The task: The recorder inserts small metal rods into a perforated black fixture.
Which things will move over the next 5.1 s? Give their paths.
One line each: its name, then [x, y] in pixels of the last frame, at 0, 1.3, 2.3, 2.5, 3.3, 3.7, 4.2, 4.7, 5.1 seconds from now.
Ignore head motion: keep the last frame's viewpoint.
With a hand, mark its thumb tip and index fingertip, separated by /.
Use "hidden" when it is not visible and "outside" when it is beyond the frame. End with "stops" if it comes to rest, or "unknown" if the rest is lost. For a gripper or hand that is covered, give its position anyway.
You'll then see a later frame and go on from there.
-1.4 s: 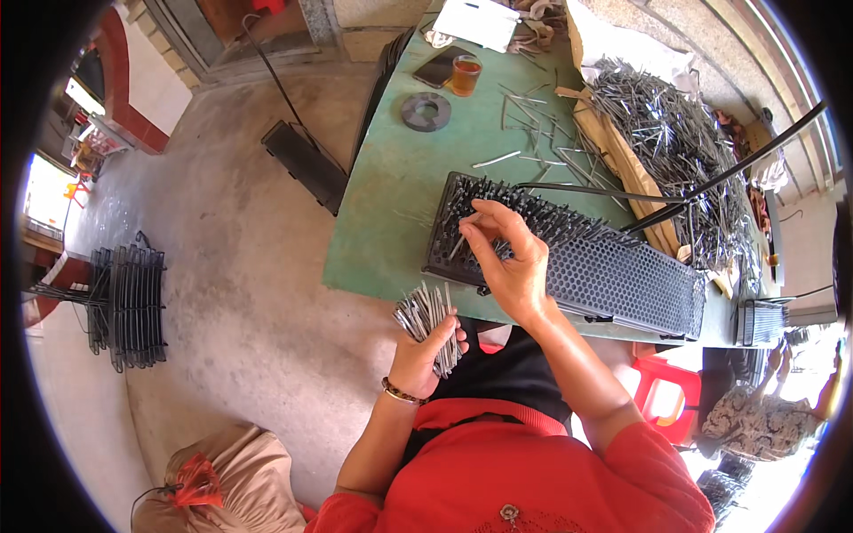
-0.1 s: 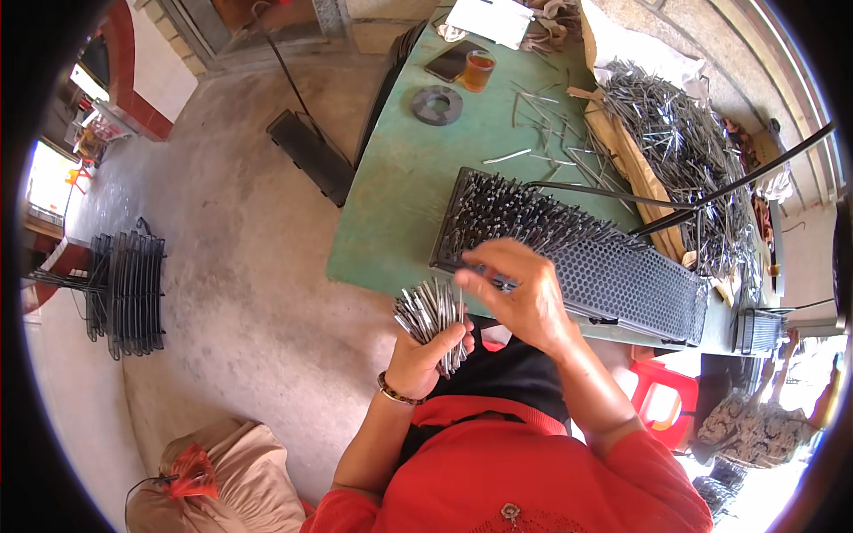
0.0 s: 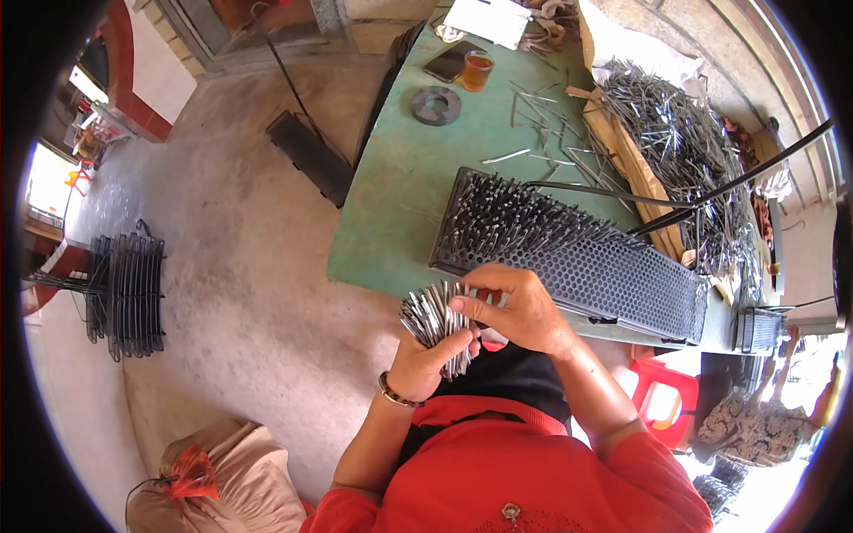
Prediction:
bundle of thin metal rods: [439, 324] [444, 329] [442, 329] [441, 327] [442, 329] [441, 329] [440, 327] [394, 273] [400, 252]
left hand: [465, 331]/[467, 311] [464, 326]/[469, 320] [462, 324]/[467, 317] [461, 323]/[466, 316] [465, 325]/[467, 319] [465, 326]/[468, 320] [463, 325]/[467, 317] [420, 273]/[420, 269] [409, 246]/[401, 244]
right hand: [461, 298]/[467, 285] [497, 238]/[499, 221] [497, 244]/[502, 227] [489, 249]/[497, 231] [484, 251]/[486, 228] [480, 249]/[478, 227] [464, 245]/[466, 233] [465, 239]/[467, 228] [467, 244]/[467, 235]

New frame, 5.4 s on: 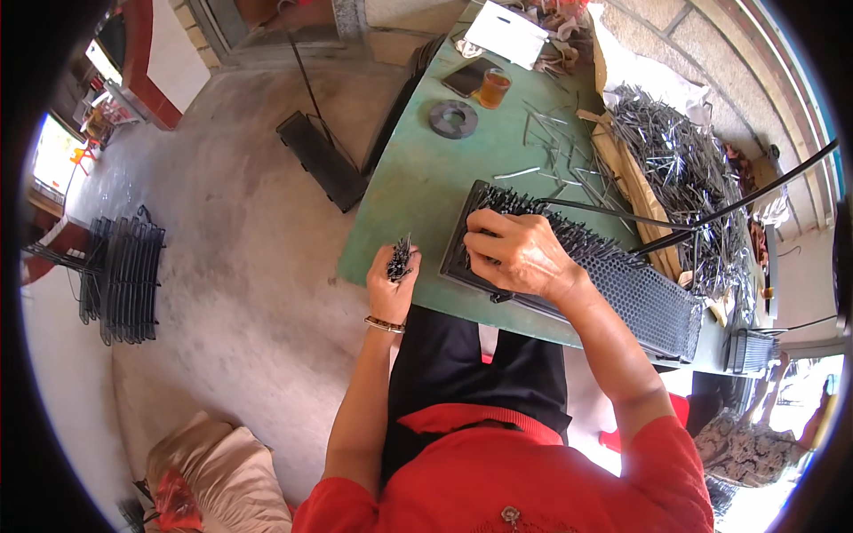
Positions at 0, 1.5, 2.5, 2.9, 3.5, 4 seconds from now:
bundle of thin metal rods: [399, 260] [514, 333] [533, 332] hidden hidden hidden
small pinch of metal rods: hidden hidden [605, 274] [607, 255] hidden hidden
left hand: [414, 255]/[409, 253] [537, 345]/[537, 338] [556, 346]/[554, 342] unknown
right hand: [481, 251]/[485, 247] [550, 305]/[540, 307] [631, 257]/[623, 255] [624, 248]/[624, 242] [597, 261]/[603, 249] [599, 265]/[609, 251]

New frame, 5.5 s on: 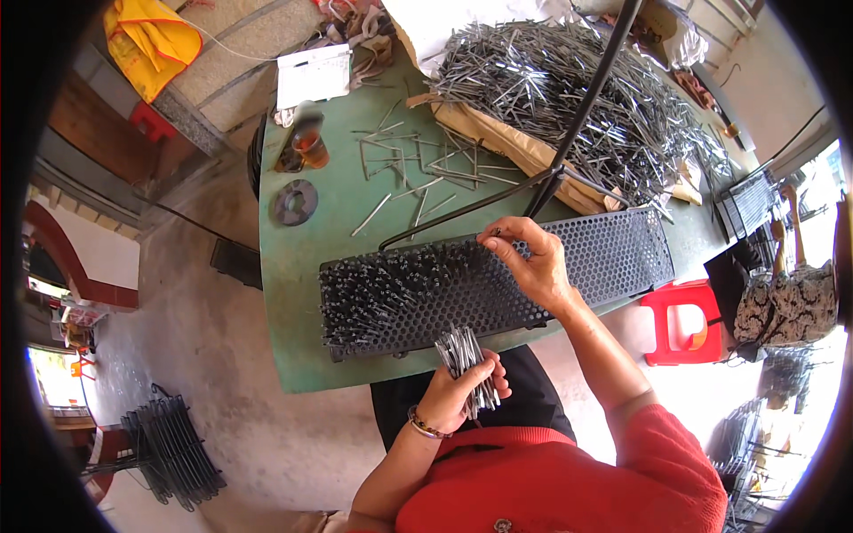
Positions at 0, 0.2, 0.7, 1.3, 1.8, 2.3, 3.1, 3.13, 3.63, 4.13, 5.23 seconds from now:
bundle of thin metal rods: [467, 364] [465, 362] [464, 366] [463, 366] [463, 368] [457, 370] [459, 370] [459, 370] [455, 371] [461, 415] [447, 381]
small pinch of metal rods: hidden hidden hidden hidden [484, 352] [466, 264] [469, 260] [469, 260] [464, 262] [466, 257] hidden
left hand: [488, 364]/[495, 359] [486, 361]/[494, 357] [483, 366]/[490, 361] [484, 368]/[491, 361] [483, 368]/[494, 356] [477, 367]/[488, 360] [479, 368]/[491, 361] [479, 368]/[491, 361] [479, 371]/[488, 362] [484, 420]/[489, 415] [469, 383]/[478, 370]
right hand: [490, 244]/[492, 231] [490, 245]/[492, 233] [482, 260]/[477, 240] [494, 274]/[490, 258] [483, 329]/[482, 329] [480, 257]/[481, 246] [479, 261]/[476, 252] [479, 261]/[476, 253] [475, 265]/[472, 254] [475, 262]/[475, 252] [457, 348]/[455, 344]

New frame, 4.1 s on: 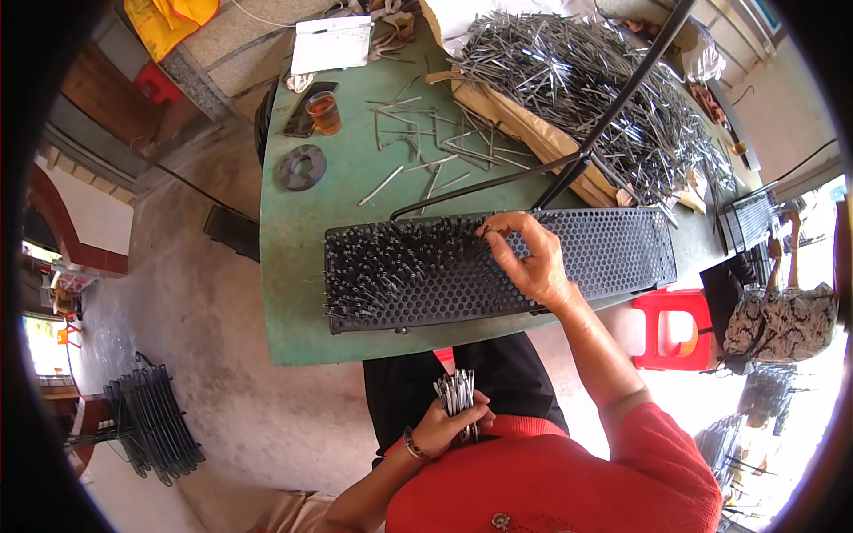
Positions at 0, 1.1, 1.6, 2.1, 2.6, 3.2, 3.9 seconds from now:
bundle of thin metal rods: [458, 398] [450, 361] [437, 361] [448, 365] [449, 365] [430, 354] [432, 355]
small pinch of metal rods: hidden hidden [480, 271] [473, 252] [471, 254] hidden hidden
left hand: [481, 405]/[486, 400] [473, 364]/[481, 352] [458, 357]/[469, 350] [471, 365]/[480, 357] [472, 366]/[480, 357] [452, 348]/[459, 337] [461, 351]/[459, 346]
right hand: [491, 240]/[492, 230] [465, 326]/[461, 323] [496, 252]/[486, 246] [487, 250]/[479, 239] [483, 258]/[477, 247] [476, 287]/[467, 279] [475, 289]/[467, 278]

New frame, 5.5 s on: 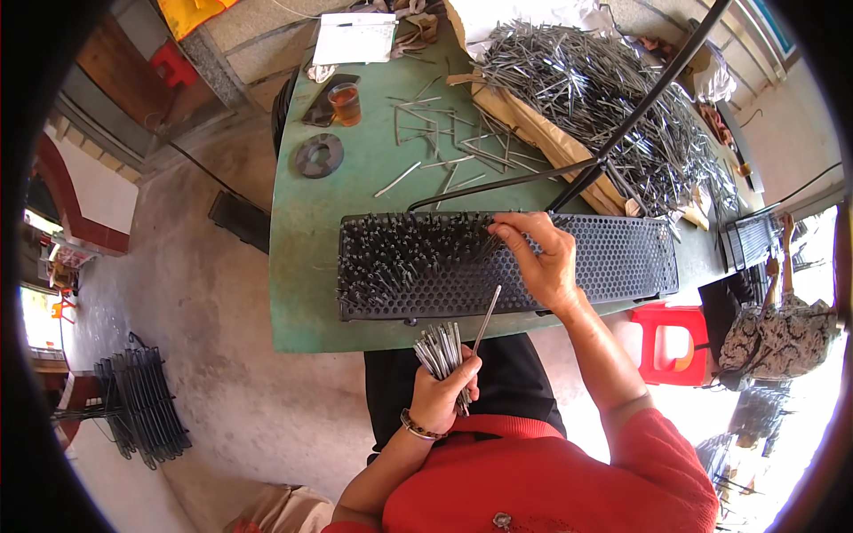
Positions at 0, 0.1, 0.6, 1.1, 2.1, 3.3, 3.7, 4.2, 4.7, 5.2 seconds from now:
left hand: [476, 364]/[470, 358] [475, 364]/[469, 358] [475, 361]/[471, 357] [468, 356]/[464, 352] [467, 348]/[473, 342] [453, 345]/[464, 340] [460, 348]/[468, 344] stops
right hand: [502, 234]/[501, 218] [497, 240]/[496, 224] [482, 260]/[472, 242] [488, 284]/[483, 254] [472, 266]/[464, 246] [474, 252]/[477, 239] [463, 255]/[463, 240] [465, 260]/[464, 246] [464, 266]/[465, 251] [454, 278]/[450, 260]

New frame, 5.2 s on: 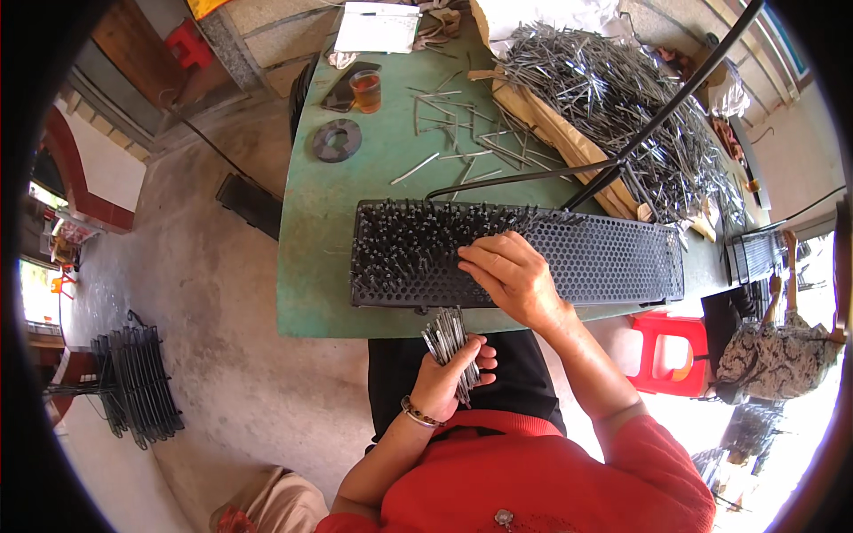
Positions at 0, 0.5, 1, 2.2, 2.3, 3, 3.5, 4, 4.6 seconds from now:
small pinch of metal rods: hidden hidden [462, 330] [448, 262] [447, 259] hidden hidden hidden hidden
small pinch of metal rods: hidden hidden hidden hidden hidden hidden [465, 332] [476, 258] [462, 255]
left hand: [473, 343]/[481, 341] [473, 346]/[484, 339] [469, 349]/[480, 339] [456, 347]/[472, 339] [459, 348]/[474, 341] stops
right hand: [469, 269]/[468, 249] [472, 258]/[468, 238] [461, 322]/[465, 320] [448, 267]/[456, 251] [445, 267]/[451, 251] [448, 279]/[441, 261] [461, 318]/[465, 318] [475, 248]/[478, 237] [465, 264]/[464, 244]

